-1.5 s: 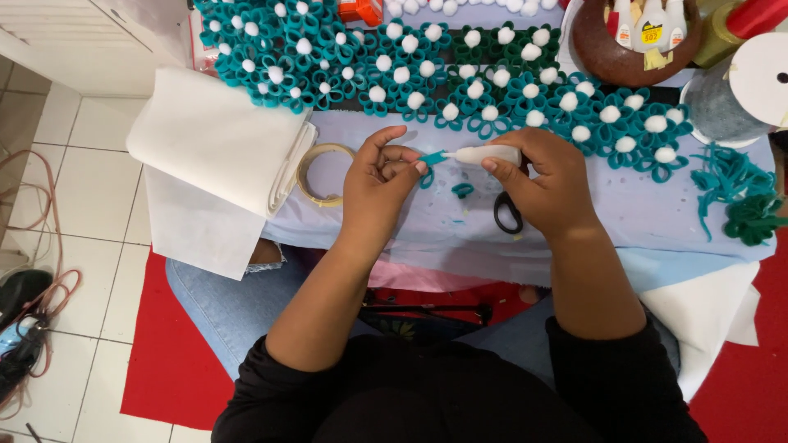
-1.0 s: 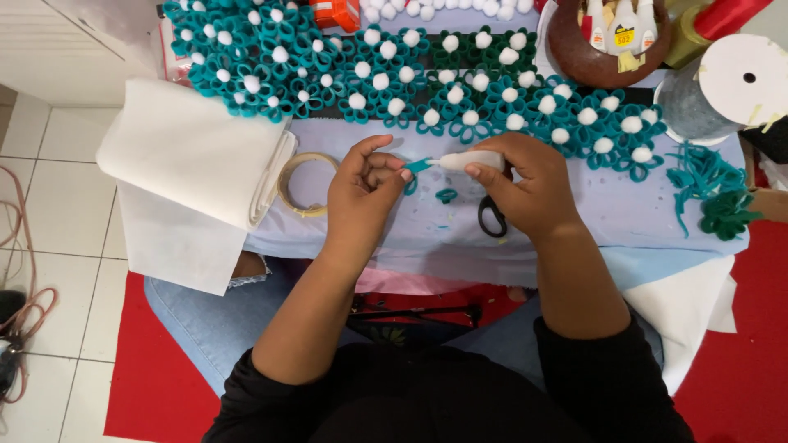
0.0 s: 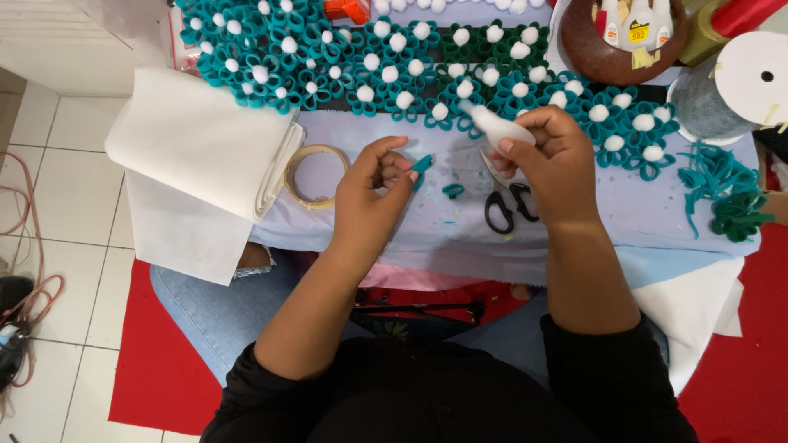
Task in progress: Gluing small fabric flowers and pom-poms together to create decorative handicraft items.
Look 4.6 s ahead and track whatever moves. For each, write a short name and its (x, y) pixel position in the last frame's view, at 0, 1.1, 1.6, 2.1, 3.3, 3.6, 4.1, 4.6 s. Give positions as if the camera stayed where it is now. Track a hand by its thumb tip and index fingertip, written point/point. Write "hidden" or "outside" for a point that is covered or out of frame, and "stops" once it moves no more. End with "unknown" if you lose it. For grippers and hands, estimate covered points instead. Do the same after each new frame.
white glue bottle: (501, 129) (498, 158) (495, 161) (501, 158) (480, 140) (477, 140) (461, 143) (450, 158)
teal fabric petal loop: (422, 164) (438, 190) (437, 194) (439, 192) (427, 181) stops
left hand: (413, 176)/(407, 143) (429, 197)/(451, 195) (432, 198)/(451, 199) (434, 201)/(451, 203) (427, 193)/(422, 160) (429, 190)/(429, 158) (435, 189)/(427, 158) (424, 198)/(405, 148)
right hand: (505, 140)/(513, 131) (500, 154)/(498, 149) (498, 158)/(497, 159) (504, 156)/(503, 152) (482, 149)/(493, 141) (479, 150)/(490, 143) (461, 164)/(472, 154) (455, 165)/(460, 158)

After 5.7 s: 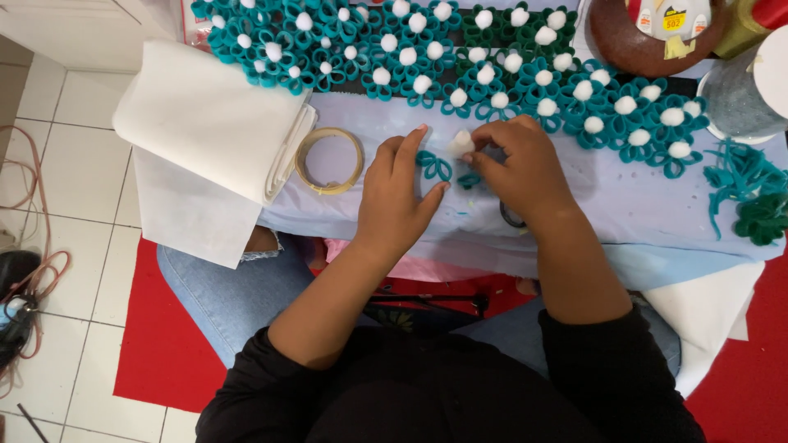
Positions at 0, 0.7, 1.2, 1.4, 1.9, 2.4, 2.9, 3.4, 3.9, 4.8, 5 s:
white glue bottle: (463, 144) (474, 138) (522, 121) (526, 111) (513, 137) (497, 146) (496, 148) (498, 148) (505, 147) (507, 155) (507, 157)
teal fabric petal loop: (469, 180) (472, 181) (447, 156) (437, 145) (436, 150) (439, 157) (439, 159) (441, 160) (442, 160) (455, 178) (455, 178)
left hand: (444, 184)/(422, 123) (472, 190)/(474, 172) (467, 178)/(464, 165) (440, 155)/(446, 138) (430, 154)/(420, 149) (439, 160)/(431, 155) (440, 162)/(432, 156) (441, 165)/(433, 158) (442, 167)/(436, 158) (457, 192)/(469, 194) (459, 192)/(466, 194)
right hand: (466, 156)/(474, 145) (473, 151)/(490, 148) (523, 132)/(536, 122) (536, 122)/(542, 109) (526, 132)/(520, 121) (510, 138)/(502, 127) (507, 140)/(501, 130) (509, 142)/(503, 132) (515, 139)/(510, 131) (520, 141)/(512, 135) (518, 144)/(510, 139)

